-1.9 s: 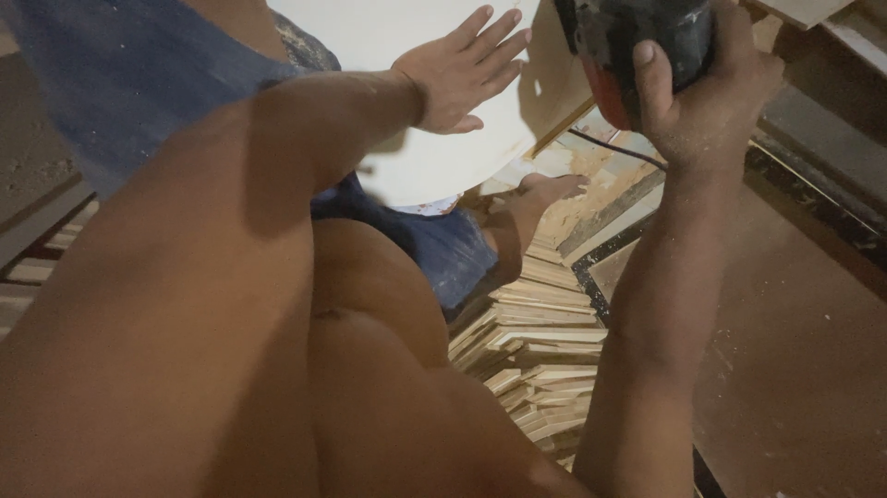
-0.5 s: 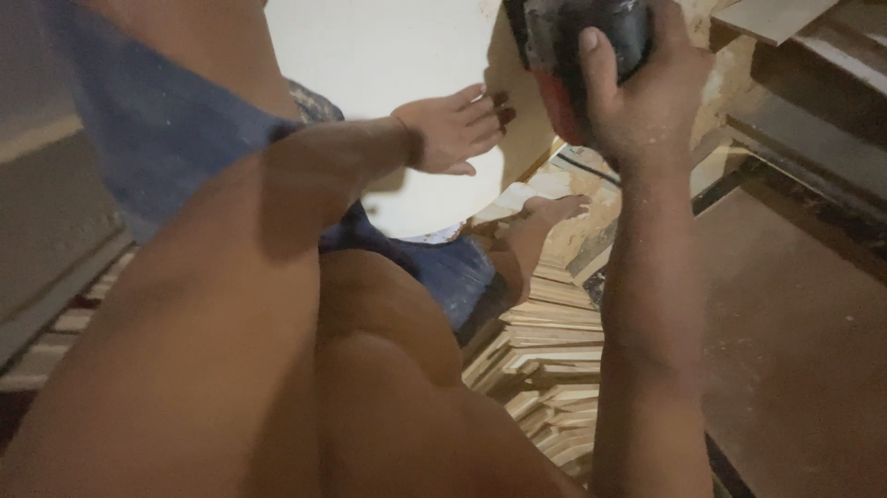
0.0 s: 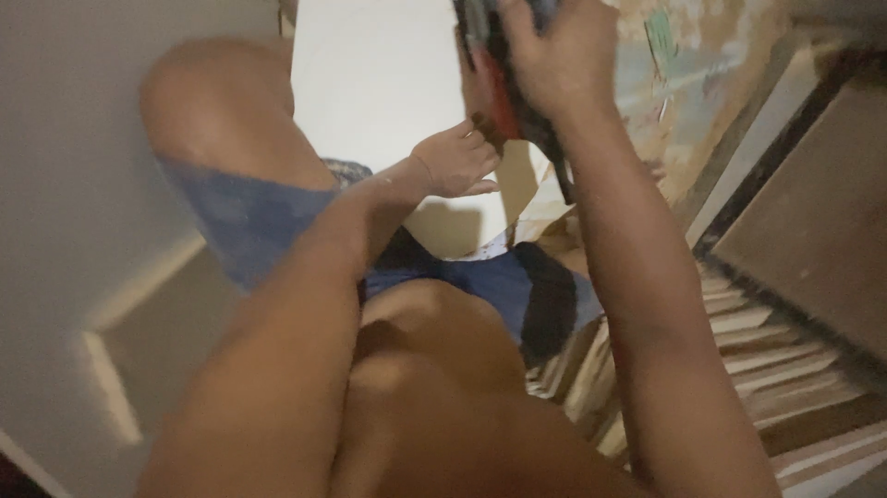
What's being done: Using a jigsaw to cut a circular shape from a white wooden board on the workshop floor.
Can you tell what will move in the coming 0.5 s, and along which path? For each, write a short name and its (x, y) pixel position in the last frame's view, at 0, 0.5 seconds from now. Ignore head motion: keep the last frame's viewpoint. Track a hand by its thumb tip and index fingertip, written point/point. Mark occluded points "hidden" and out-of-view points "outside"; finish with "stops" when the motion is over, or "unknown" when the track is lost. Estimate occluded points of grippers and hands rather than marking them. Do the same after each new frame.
black and red jigsaw: (502, 62) (478, 41)
white wooden board: (388, 97) (404, 111)
left hand: (503, 188)/(485, 162) (389, 76)/(352, 50)
right hand: outside/(548, 17) outside

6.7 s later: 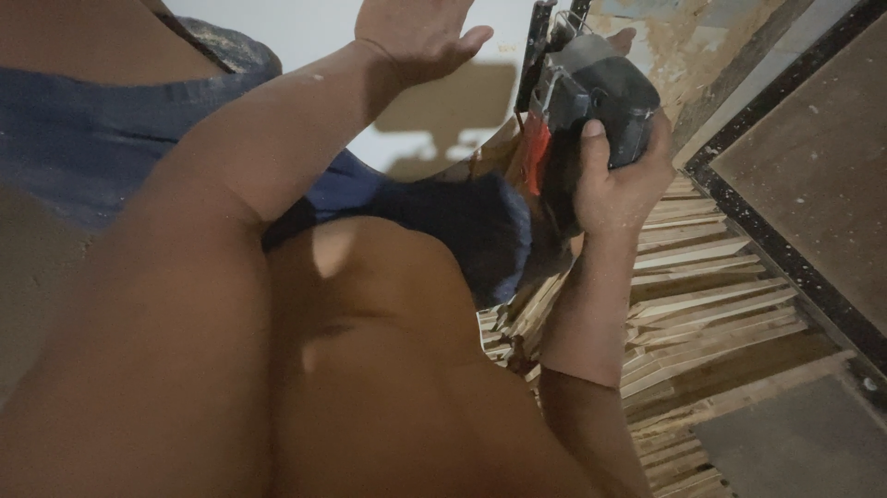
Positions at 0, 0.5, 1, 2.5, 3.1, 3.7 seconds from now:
black and red jigsaw: (585, 111) (588, 97) (595, 82) (608, 22) outside outside
white wooden board: hidden hidden hidden outside outside (367, 6)
right hand: (598, 125)/(638, 99) (605, 112)/(647, 82) (610, 99)/(650, 67) (624, 46)/outside (634, 19)/outside outside

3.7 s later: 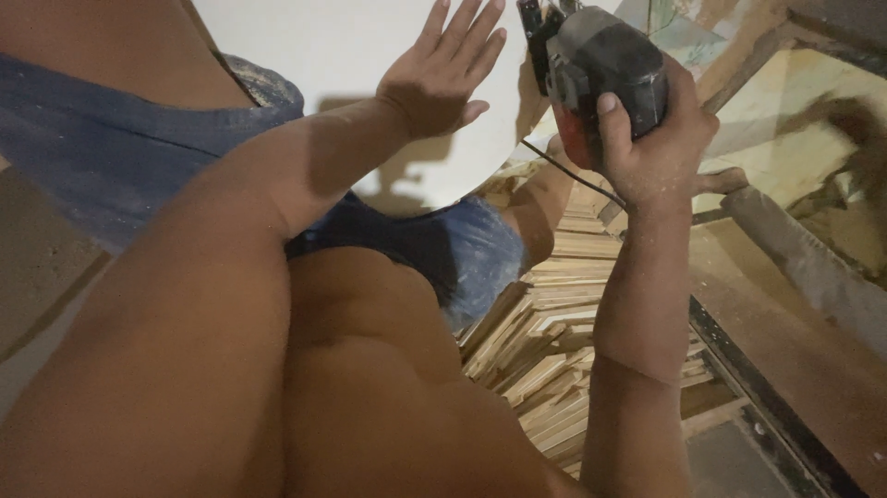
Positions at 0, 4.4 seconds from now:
black and red jigsaw: (596, 76) (530, 180)
right hand: (609, 96)/(646, 59) (541, 204)/(575, 187)

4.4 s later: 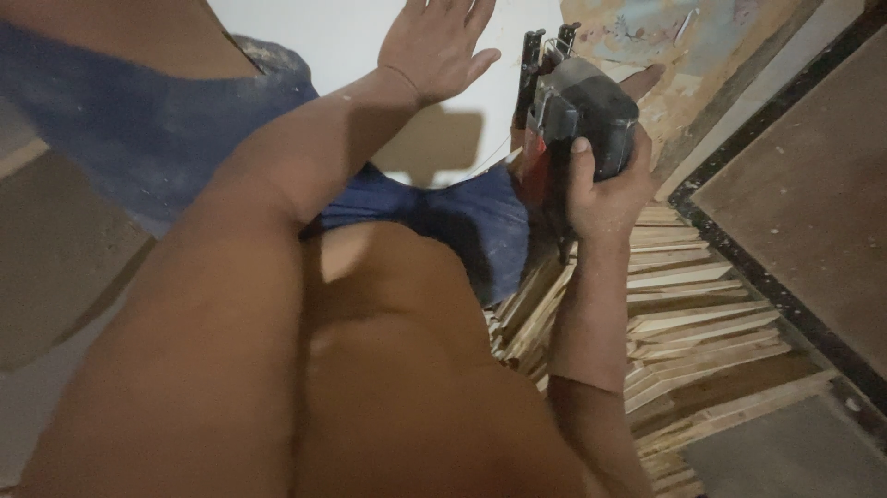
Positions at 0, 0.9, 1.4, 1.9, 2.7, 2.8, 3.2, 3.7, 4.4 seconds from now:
black and red jigsaw: (571, 118) (576, 105) (587, 92) (592, 80) (585, 57) (588, 58) (589, 50) (589, 41) (592, 29)
white wooden board: hidden (366, 38) (370, 48) (374, 58) (356, 28) (357, 27) (359, 24) (364, 16) (365, 13)
right hand: (585, 142)/(622, 121) (589, 127)/(627, 101) (598, 116)/(639, 85) (601, 106)/(640, 70) (597, 87)/(638, 52) (594, 84)/(636, 50) (597, 74)/(638, 37) (597, 64)/(641, 23) (595, 54)/(641, 7)

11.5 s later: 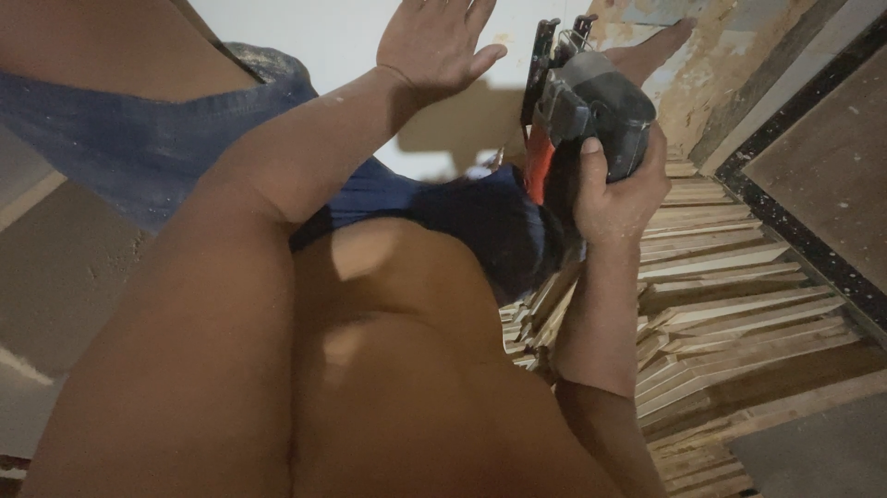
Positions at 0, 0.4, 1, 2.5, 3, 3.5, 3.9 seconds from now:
black and red jigsaw: (582, 118) (588, 108) (594, 93) (606, 61) (605, 47) (613, 37) (617, 28)
white wooden board: hidden (372, 49) (367, 43) (367, 26) (356, 13) (368, 11) (370, 8)
right hand: (596, 142)/(641, 113) (602, 132)/(646, 100) (608, 119)/(651, 80) (621, 87)/(666, 42) (618, 77)/(695, 17) (621, 64)/outside (624, 50)/outside

